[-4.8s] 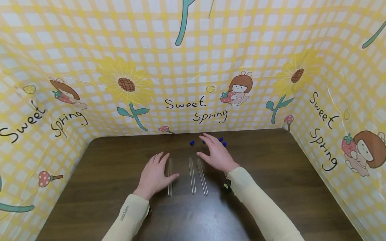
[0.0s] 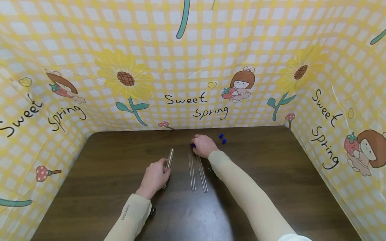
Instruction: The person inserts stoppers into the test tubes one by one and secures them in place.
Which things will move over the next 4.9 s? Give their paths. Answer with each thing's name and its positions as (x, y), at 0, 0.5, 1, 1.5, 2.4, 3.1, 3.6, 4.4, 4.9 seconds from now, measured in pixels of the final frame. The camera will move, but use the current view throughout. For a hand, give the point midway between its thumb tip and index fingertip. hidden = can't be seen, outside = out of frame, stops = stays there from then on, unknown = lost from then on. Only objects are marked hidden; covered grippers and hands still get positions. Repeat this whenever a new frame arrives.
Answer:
clear glass test tube: (168, 167) (170, 166) (171, 163) (172, 162) (175, 162) (177, 165) stops
small blue stopper: (192, 146) (193, 145) (193, 144) (192, 142) (190, 139) (187, 139) (185, 138) (184, 142) (183, 143)
left hand: (163, 164) (165, 162) (166, 160) (166, 161) (171, 161) (173, 164) (174, 165) stops
right hand: (186, 145) (186, 146) (186, 145) (184, 144) (182, 141) (179, 140) (178, 139) stops

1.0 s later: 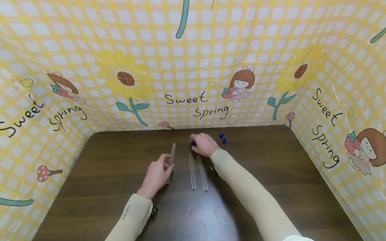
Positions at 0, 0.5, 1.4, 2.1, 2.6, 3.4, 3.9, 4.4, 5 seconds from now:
clear glass test tube: (171, 163) (172, 162) (176, 162) (178, 164) stops
small blue stopper: (194, 143) (193, 142) (190, 139) (187, 139) (186, 138) (184, 142) stops
left hand: (166, 159) (167, 160) (171, 161) (173, 163) stops
right hand: (186, 145) (184, 143) (182, 140) (179, 139) (178, 138) (177, 139) (176, 139) (175, 140) (174, 143)

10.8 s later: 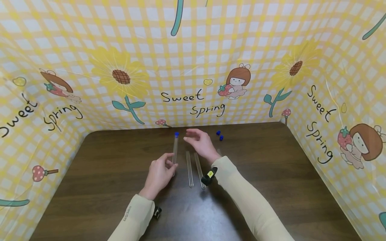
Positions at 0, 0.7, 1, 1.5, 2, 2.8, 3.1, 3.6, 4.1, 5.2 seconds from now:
clear glass test tube: (175, 156) (173, 157) (171, 158) (168, 159) (167, 160) (162, 162) (161, 164) stops
small blue stopper: (177, 135) (175, 136) (173, 136) (170, 138) (168, 140) (162, 143) (161, 146) stops
left hand: (170, 158) (168, 160) (167, 160) (164, 161) (162, 163) (157, 164) (156, 164) stops
right hand: (179, 134) (187, 129) (189, 128) (191, 128) (193, 130) (194, 132) (193, 132) (193, 133) (194, 134) (195, 136)

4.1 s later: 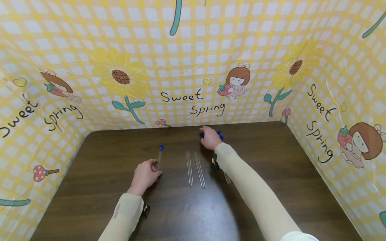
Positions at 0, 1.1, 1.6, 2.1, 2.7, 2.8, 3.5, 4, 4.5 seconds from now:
left hand: (154, 165) (154, 163) (153, 162) (152, 162) (153, 158) (153, 158) (158, 156) (162, 157) (167, 158)
right hand: (194, 133) (194, 136) (194, 139) (193, 141) (193, 141) (193, 141) (190, 140) stops

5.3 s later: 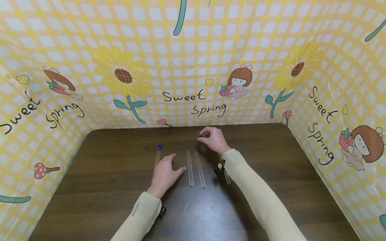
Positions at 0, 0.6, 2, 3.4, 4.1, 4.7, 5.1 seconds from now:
clear glass test tube: (190, 169) (190, 169) (187, 168) (181, 160) (180, 158) (183, 158) (183, 157)
left hand: (174, 160) (181, 164) (180, 170) (174, 161) stops

